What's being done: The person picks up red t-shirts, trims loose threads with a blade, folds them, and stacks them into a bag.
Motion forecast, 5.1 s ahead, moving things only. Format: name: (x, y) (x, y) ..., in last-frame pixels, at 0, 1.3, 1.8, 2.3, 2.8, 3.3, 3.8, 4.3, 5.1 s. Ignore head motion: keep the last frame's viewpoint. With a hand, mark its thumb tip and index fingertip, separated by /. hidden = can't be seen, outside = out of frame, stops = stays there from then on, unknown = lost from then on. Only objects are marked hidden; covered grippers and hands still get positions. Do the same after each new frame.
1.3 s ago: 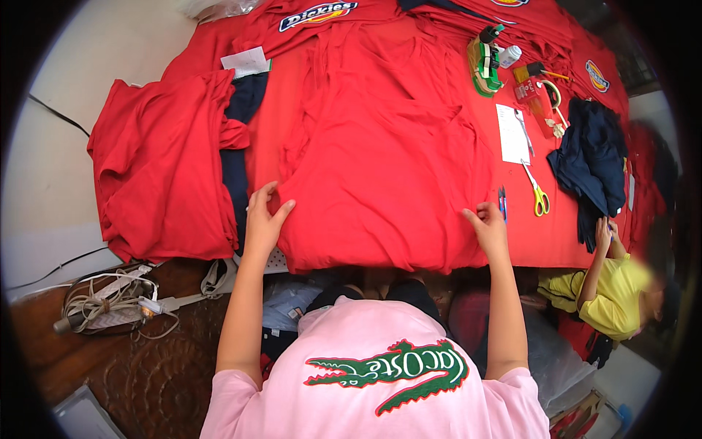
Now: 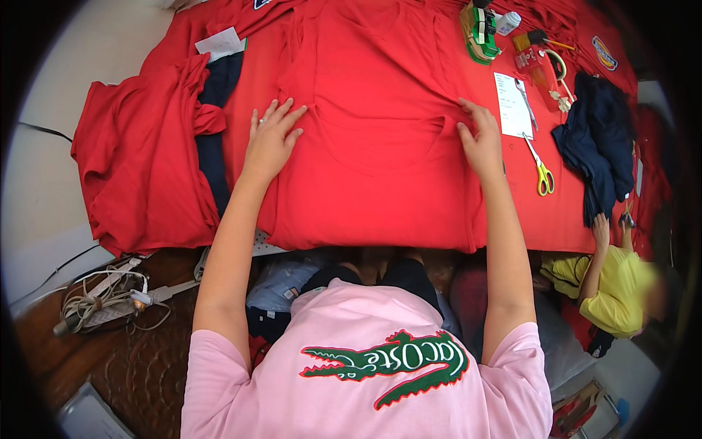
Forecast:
red t-shirt with small dark label: (378, 167) (372, 178) (358, 168) (342, 177) (378, 191) (374, 200) (377, 204) (364, 169) (374, 150)
left hand: (302, 133)/(298, 104) (291, 222)/(290, 217) (301, 226)/(305, 221) (341, 233)/(326, 212) (308, 236)/(299, 233) (296, 245)/(289, 237) (301, 251)/(296, 257) (238, 173)/(230, 161) (426, 129)/(424, 122)
right hand: (459, 127)/(461, 102) (466, 210)/(464, 202) (435, 217)/(462, 181) (352, 193)/(335, 183) (485, 117)/(474, 108) (512, 170)/(499, 165) (531, 174)/(525, 172) (466, 102)/(478, 49) (402, 261)/(409, 255)

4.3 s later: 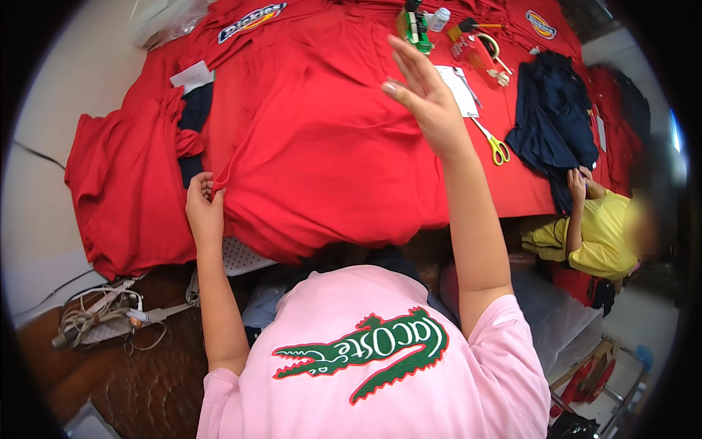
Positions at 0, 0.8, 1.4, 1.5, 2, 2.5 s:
red t-shirt with small dark label: (327, 170) (332, 150) (291, 184) (292, 186) (293, 184) (286, 191)
left hand: (218, 188)/(210, 177) (377, 127)/(375, 121) (254, 167)/(249, 153) (251, 167)/(258, 154) (262, 158)/(261, 156) (247, 181)/(251, 168)
right hand: (391, 87)/(395, 44) (374, 244)/(379, 237) (344, 253)/(343, 244) (344, 252)/(343, 245) (349, 254)/(345, 245) (353, 251)/(354, 243)

